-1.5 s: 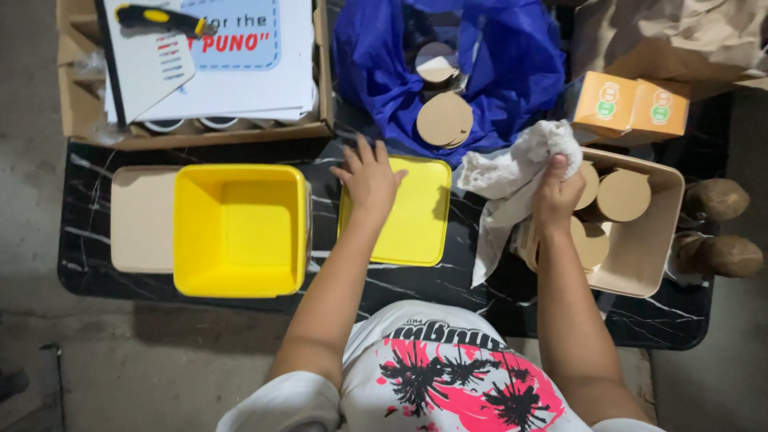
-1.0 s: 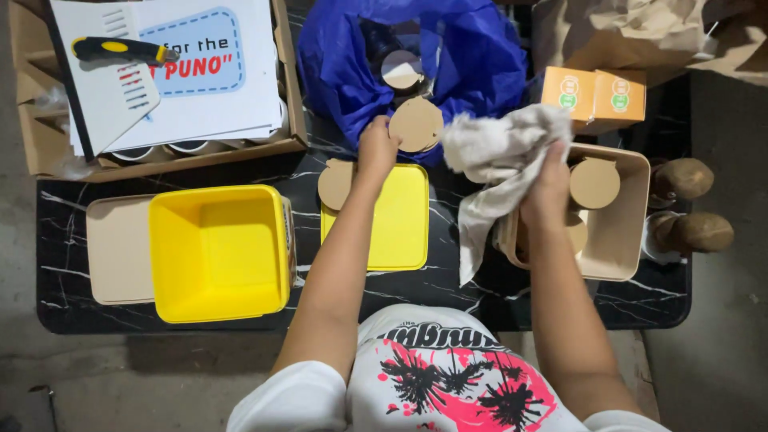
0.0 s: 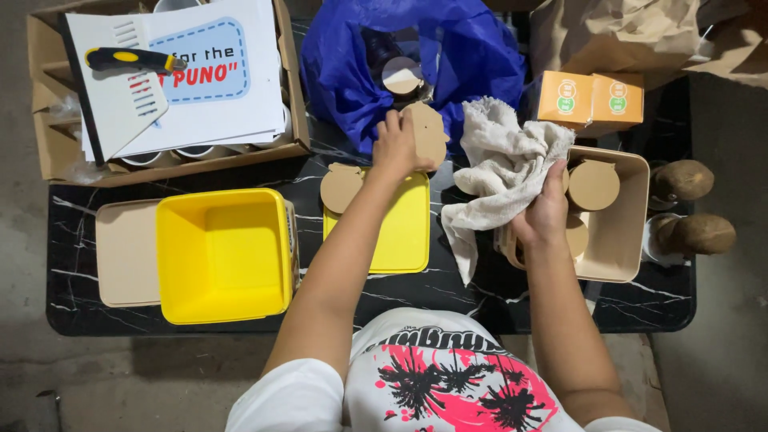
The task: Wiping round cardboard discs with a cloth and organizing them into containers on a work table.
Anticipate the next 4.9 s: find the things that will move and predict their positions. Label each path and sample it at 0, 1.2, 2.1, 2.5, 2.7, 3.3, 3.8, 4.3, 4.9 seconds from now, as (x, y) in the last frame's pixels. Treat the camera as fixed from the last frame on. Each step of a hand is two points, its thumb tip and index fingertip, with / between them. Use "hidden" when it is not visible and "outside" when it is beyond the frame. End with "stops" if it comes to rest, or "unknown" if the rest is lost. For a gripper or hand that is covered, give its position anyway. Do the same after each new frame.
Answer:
white cloth: (502, 170) (508, 176) (432, 169) (429, 156) (435, 151) (436, 192) (463, 190) (429, 207) (356, 261)
stack of round cardboard discs: (342, 188) (342, 188) (342, 188) (342, 188) (342, 188) (342, 188) (342, 188) (335, 176) (362, 198)
round cardboard disc: (425, 136) (434, 152) (437, 153) (440, 154) (422, 156) (370, 161) (348, 176) hidden hidden
left hand: (431, 165)/(405, 105) (433, 169)/(420, 141) (451, 178)/(449, 179) (452, 154)/(432, 129) (470, 180)/(465, 157) (356, 165)/(354, 164) (353, 175)/(317, 153) (367, 190)/(339, 143) (403, 205)/(371, 148)
right hand: (565, 160)/(529, 138) (572, 161)/(534, 138) (461, 158)/(464, 138) (471, 158)/(446, 144) (491, 146)/(460, 139) (501, 144)/(501, 141) (545, 148)/(542, 134) (461, 185)/(474, 172) (404, 216)/(403, 168)

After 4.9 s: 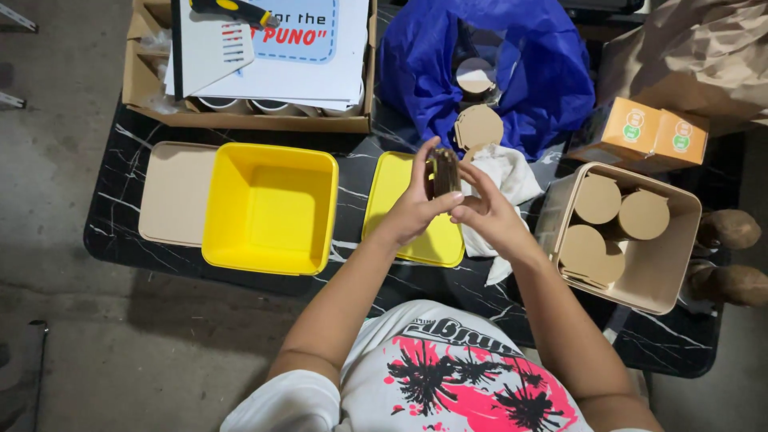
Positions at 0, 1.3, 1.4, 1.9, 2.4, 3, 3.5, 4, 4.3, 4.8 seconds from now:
stack of round cardboard discs: (443, 175) (471, 185) (473, 185) (477, 185) (479, 179) (481, 176) stops
left hand: (456, 198)/(432, 139) (471, 192)/(458, 153) (472, 189)/(458, 151) (475, 187)/(461, 148) (480, 179)/(462, 144) (484, 179)/(464, 141) stops
right hand: (454, 209)/(459, 164) (469, 212)/(474, 159) (472, 210)/(476, 160) (488, 199)/(485, 160) (490, 189)/(487, 154) (494, 189)/(489, 152) (490, 188)/(487, 152) (487, 188)/(487, 151) (477, 193)/(482, 150) (478, 194)/(482, 151)

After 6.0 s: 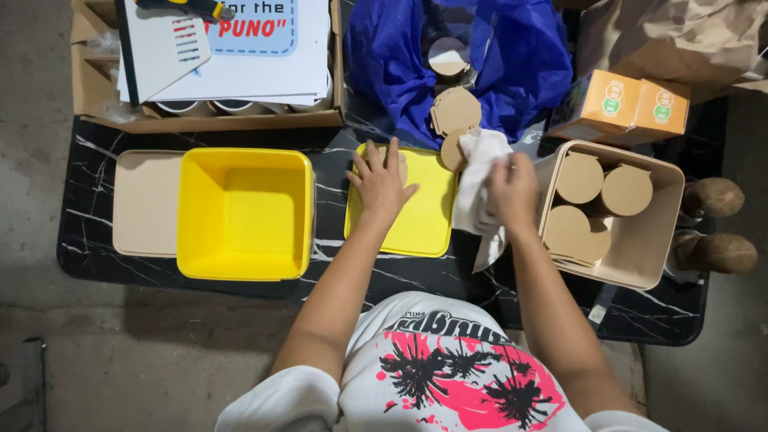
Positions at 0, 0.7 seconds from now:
white cloth: (482, 190) (495, 163)
round cardboard disc: (456, 150) (472, 152)
left hand: (410, 185)/(395, 137) (479, 151)/(474, 148)
right hand: (493, 165)/(502, 166) (519, 155)/(520, 137)

